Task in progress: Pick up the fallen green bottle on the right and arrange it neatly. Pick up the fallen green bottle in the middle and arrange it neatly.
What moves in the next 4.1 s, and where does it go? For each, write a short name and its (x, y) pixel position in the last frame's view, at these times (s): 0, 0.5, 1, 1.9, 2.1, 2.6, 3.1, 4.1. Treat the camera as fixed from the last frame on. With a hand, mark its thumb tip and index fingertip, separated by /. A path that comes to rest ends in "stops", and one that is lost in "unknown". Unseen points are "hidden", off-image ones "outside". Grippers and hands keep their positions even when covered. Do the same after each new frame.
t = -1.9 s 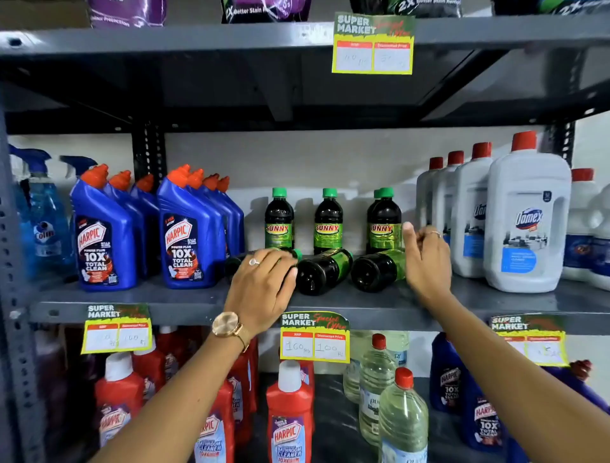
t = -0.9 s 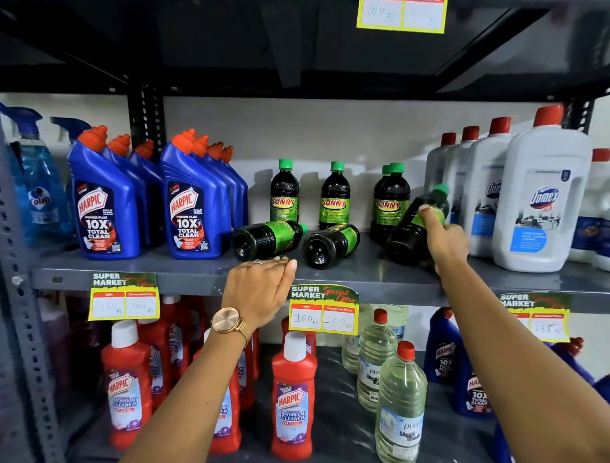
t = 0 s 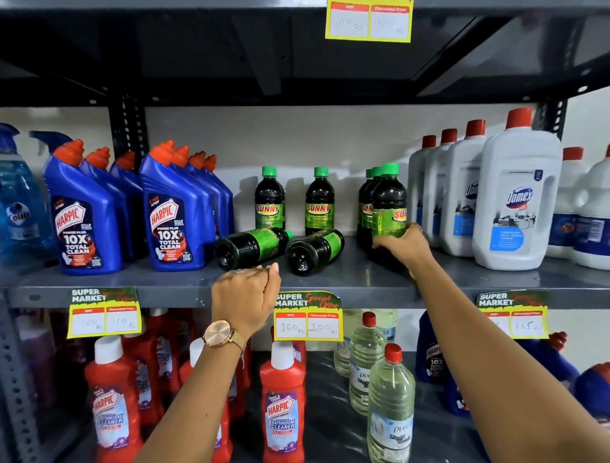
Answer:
dark Sunny bottle with green cap: (315, 251) (315, 251) (315, 251) (310, 254) (314, 250) (330, 217) (327, 217) (322, 217)
right hand: (369, 244)/(393, 235) (371, 248)/(401, 238) (372, 252)/(396, 245) (296, 232)/(321, 269) (304, 229)/(315, 254) (308, 233)/(342, 235) (296, 244)/(337, 231) (303, 256)/(338, 234)

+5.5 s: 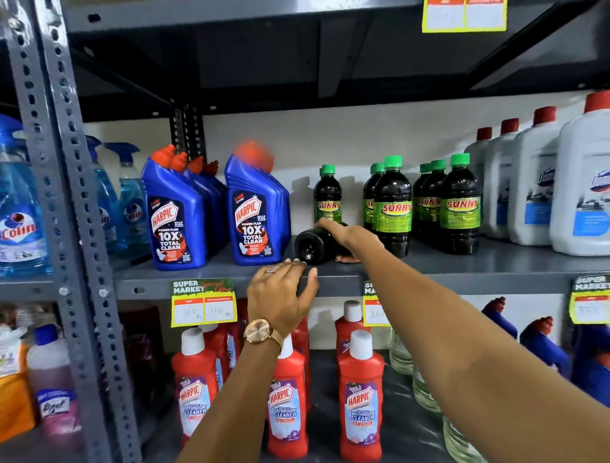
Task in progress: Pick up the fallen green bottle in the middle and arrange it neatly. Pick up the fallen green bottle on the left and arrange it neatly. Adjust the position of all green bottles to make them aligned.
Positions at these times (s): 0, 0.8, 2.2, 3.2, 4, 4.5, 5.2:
dark Sunny bottle with green cap: (319, 244) (331, 211) (334, 209) stops
left hand: (312, 270)/(304, 271) (311, 270)/(304, 270) (313, 272)/(307, 274) (357, 253)/(317, 230) (351, 252)/(321, 237) (355, 255)/(319, 238) (417, 251)/(413, 253)
right hand: (313, 221)/(329, 247) (320, 236)/(336, 227) (315, 245)/(344, 230) (376, 255)/(387, 241) (377, 252)/(397, 240) (374, 252)/(399, 239) (440, 247)/(467, 229)

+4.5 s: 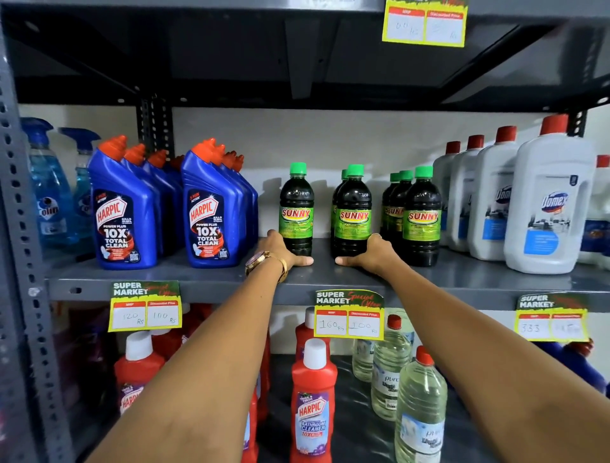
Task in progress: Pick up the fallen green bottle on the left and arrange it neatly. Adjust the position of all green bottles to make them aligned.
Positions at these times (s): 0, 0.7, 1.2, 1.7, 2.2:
left hand: (315, 262)/(281, 242) (373, 261)/(371, 263) (380, 268)/(377, 270) (380, 268)/(379, 270) (368, 256)/(358, 261)
right hand: (335, 259)/(362, 247) (399, 257)/(429, 240) (404, 257)/(429, 241) stops

